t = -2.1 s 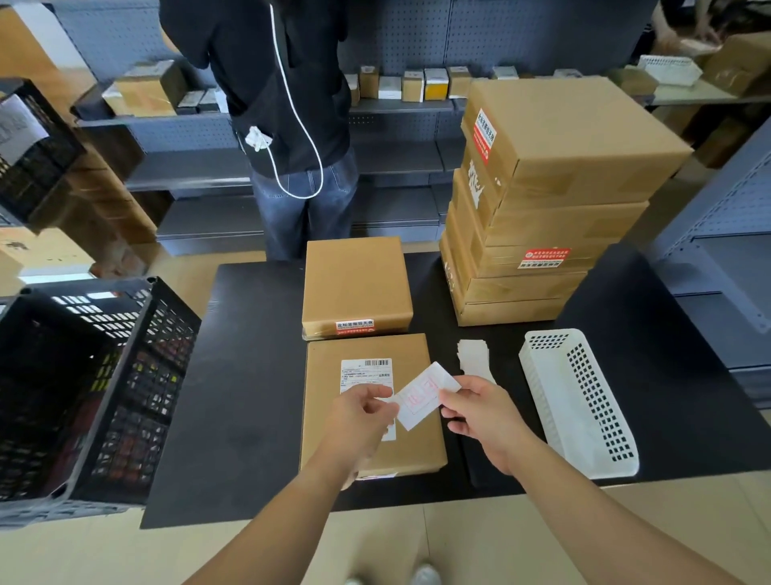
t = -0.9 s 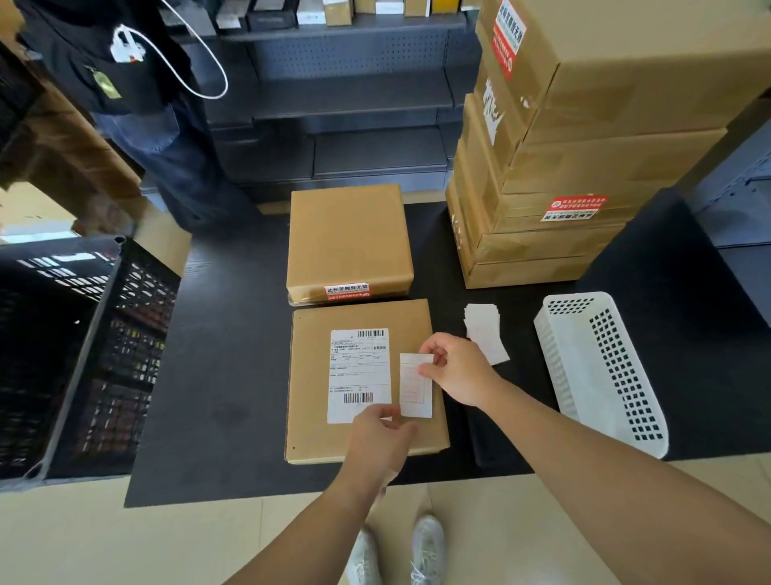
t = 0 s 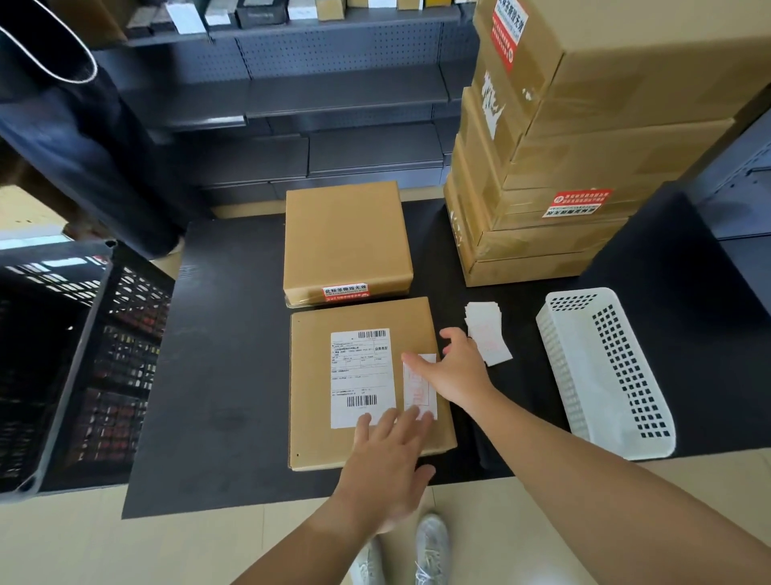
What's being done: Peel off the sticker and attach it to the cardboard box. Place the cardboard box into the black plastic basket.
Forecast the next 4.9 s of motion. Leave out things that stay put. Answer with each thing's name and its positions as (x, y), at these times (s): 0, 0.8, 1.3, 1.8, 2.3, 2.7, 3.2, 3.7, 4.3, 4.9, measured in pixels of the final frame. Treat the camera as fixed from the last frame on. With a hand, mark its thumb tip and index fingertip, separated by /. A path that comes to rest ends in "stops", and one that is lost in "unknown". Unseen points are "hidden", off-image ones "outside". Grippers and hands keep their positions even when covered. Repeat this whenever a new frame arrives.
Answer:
cardboard box with shipping label: (367, 381) (367, 381) (367, 381) (367, 382) (362, 376) (272, 320) outside hidden hidden outside
white sticker with red print: (419, 386) (420, 385) (418, 389) (419, 388) (419, 382) (356, 319) outside hidden hidden outside
left hand: (431, 464)/(426, 416) (432, 465)/(430, 407) (423, 472)/(425, 415) (320, 393)/(289, 377) (304, 394)/(303, 379) (159, 368)/(143, 333) outside unknown
right hand: (405, 353)/(442, 330) (428, 375)/(429, 348) (401, 358)/(429, 340) (428, 380)/(439, 365) (431, 384)/(435, 370) (375, 319)/(382, 292) outside unknown

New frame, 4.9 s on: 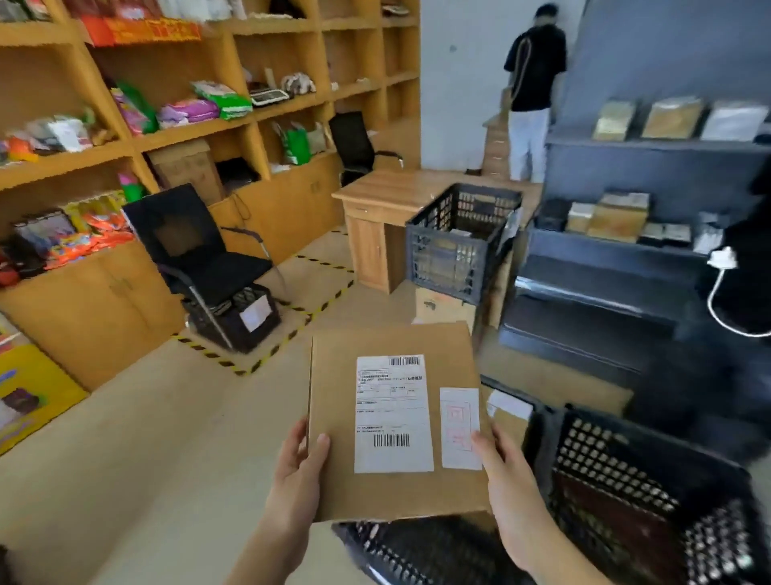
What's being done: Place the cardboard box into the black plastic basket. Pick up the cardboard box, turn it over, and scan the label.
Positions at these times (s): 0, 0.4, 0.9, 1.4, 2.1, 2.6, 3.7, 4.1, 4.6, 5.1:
cardboard box with shipping label: (398, 420) (462, 404) (472, 413) (469, 399) hidden hidden hidden hidden hidden hidden
white sticker with red print: (460, 427) (503, 424) (506, 431) (500, 415) hidden hidden hidden hidden hidden hidden
left hand: (326, 434)/(316, 418) (412, 394)/(412, 381) (433, 396)/(428, 385) (454, 364)/(453, 354) outside unknown
right hand: (473, 427)/(472, 413) (506, 435)/(520, 432) (510, 443)/(519, 441) (506, 391)/(520, 381) unknown

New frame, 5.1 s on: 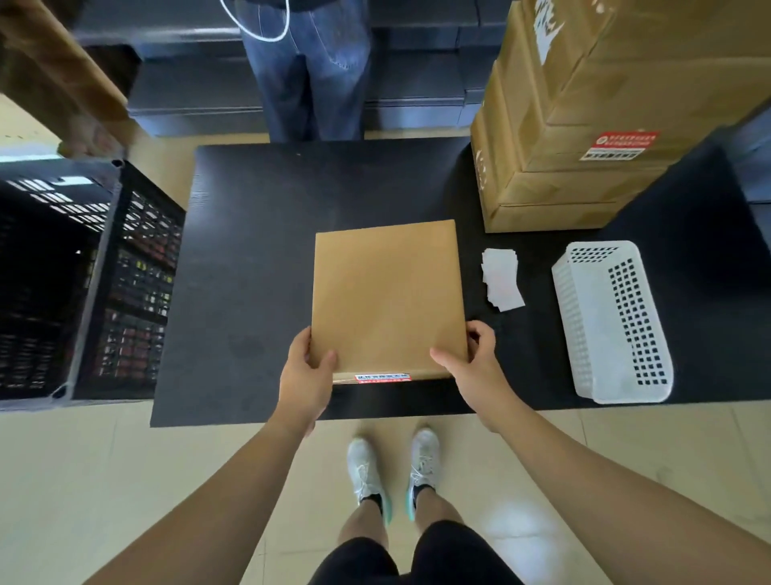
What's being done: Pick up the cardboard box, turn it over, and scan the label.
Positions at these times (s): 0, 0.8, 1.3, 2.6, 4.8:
cardboard box with shipping label and red seal: (389, 300) (361, 294) (383, 313) (389, 321) (390, 315)
black handheld scanner: (516, 364) (516, 364) (516, 364) (500, 342) (472, 345)
left hand: (330, 353)/(314, 327) (296, 301)/(293, 268) (342, 356)/(323, 322) (341, 342)/(330, 302) (349, 377)/(350, 343)
right hand: (433, 349)/(458, 325) (415, 326)/(433, 297) (418, 343)/(464, 307) (472, 350)/(522, 342) (453, 362)/(498, 334)

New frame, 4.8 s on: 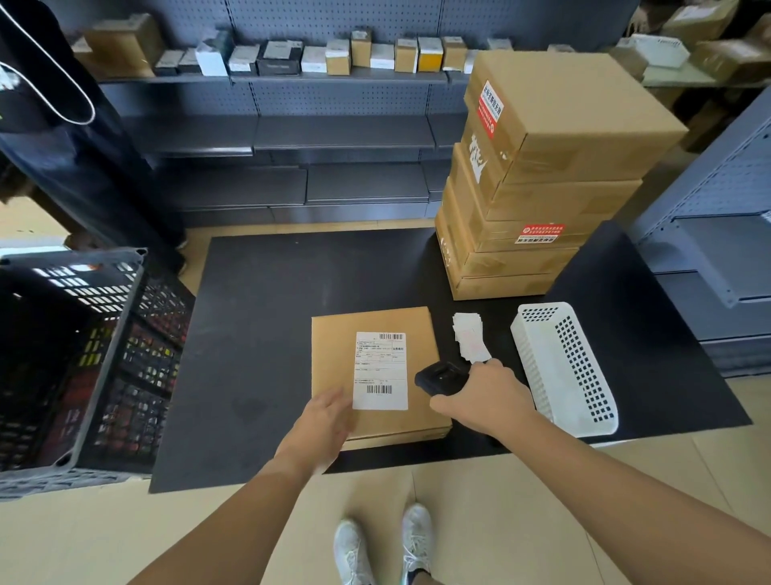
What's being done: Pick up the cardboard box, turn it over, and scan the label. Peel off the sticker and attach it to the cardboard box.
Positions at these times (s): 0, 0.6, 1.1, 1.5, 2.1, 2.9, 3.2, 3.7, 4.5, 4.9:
black handheld scanner: (448, 381) (454, 381) (489, 398) (478, 398) (498, 399) stops
white sticker with red print: hidden hidden hidden hidden (476, 343) (483, 326) (480, 252) (426, 155) (437, 84) (433, 69)
left hand: (346, 425)/(346, 395) (346, 427)/(352, 393) (344, 425)/(350, 386) (341, 434)/(352, 399) (470, 324)/(464, 319) (472, 307)/(468, 309) (459, 238)/(442, 251) (457, 86)/(449, 86) outside outside
right hand: (435, 397)/(468, 375) (437, 398)/(473, 379) (464, 398)/(503, 390) (455, 398)/(492, 391) (491, 351)/(498, 355) (500, 334)/(502, 337) (502, 260)/(507, 253) (462, 99)/(452, 100) (454, 9)/(448, 23) outside

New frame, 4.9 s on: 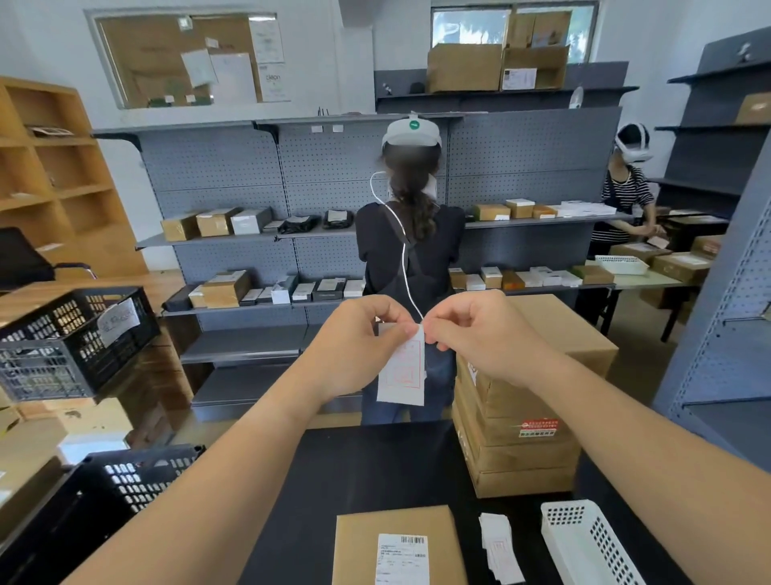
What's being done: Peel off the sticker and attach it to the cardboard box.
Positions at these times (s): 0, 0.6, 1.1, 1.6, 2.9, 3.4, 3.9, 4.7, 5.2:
white sticker with red print: (402, 364) (401, 366) (409, 353) (427, 308) (484, 373) (568, 498) (571, 530) (525, 500) (457, 515)
sticker backing paper: hidden hidden hidden hidden hidden (611, 544) outside (591, 545) hidden
left hand: (409, 323)/(410, 334) (418, 328)/(420, 339) (421, 323)/(412, 304) (423, 326)/(430, 328) (462, 366)/(469, 372) (535, 483)/(543, 496) (540, 506)/(548, 514) (508, 495)/(514, 498) (433, 512)/(442, 521)
right hand: (428, 323)/(423, 333) (437, 332)/(427, 343) (434, 326)/(427, 337) (433, 325)/(426, 333) (503, 381)/(502, 391) (652, 566)/(650, 578) outside (577, 551)/(572, 564) (467, 510)/(466, 514)

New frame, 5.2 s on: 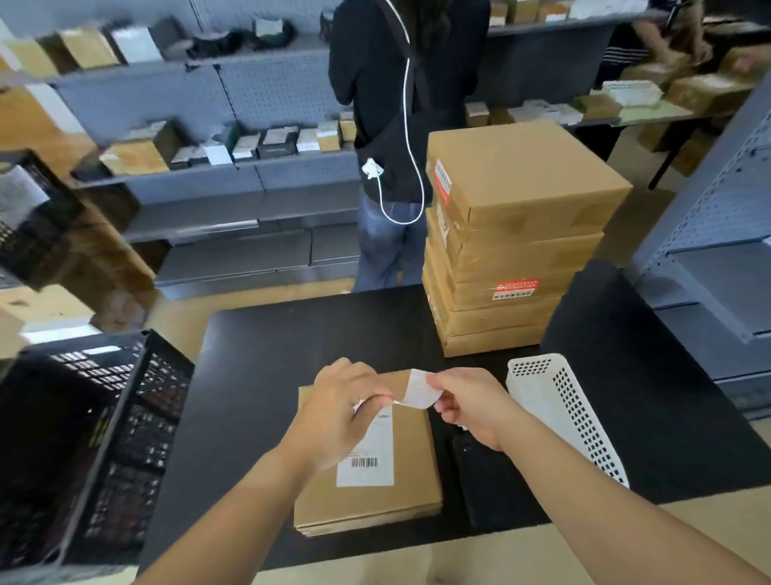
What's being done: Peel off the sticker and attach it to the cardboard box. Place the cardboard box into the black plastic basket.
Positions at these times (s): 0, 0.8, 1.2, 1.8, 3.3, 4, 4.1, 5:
cardboard box with shipping label and red seal: (367, 452) (367, 452) (367, 452) (367, 452) (367, 452) (367, 452) (366, 442) (303, 370)
white sticker with red print: (416, 390) (398, 422) (422, 447) (413, 457) (413, 457) (413, 459) (413, 458) (375, 377)
left hand: (386, 393)/(396, 401) (370, 434)/(371, 453) (388, 477)/(385, 465) (409, 510)/(418, 477) (412, 525)/(420, 479) (329, 461)/(321, 445) (316, 456)/(291, 451) (240, 405)/(236, 386)
right hand: (428, 382)/(427, 385) (407, 406)/(407, 403) (427, 429)/(426, 424) (412, 436)/(412, 434) (422, 473)/(429, 436) (422, 438)/(427, 428) (419, 443)/(423, 433) (382, 359)/(391, 334)

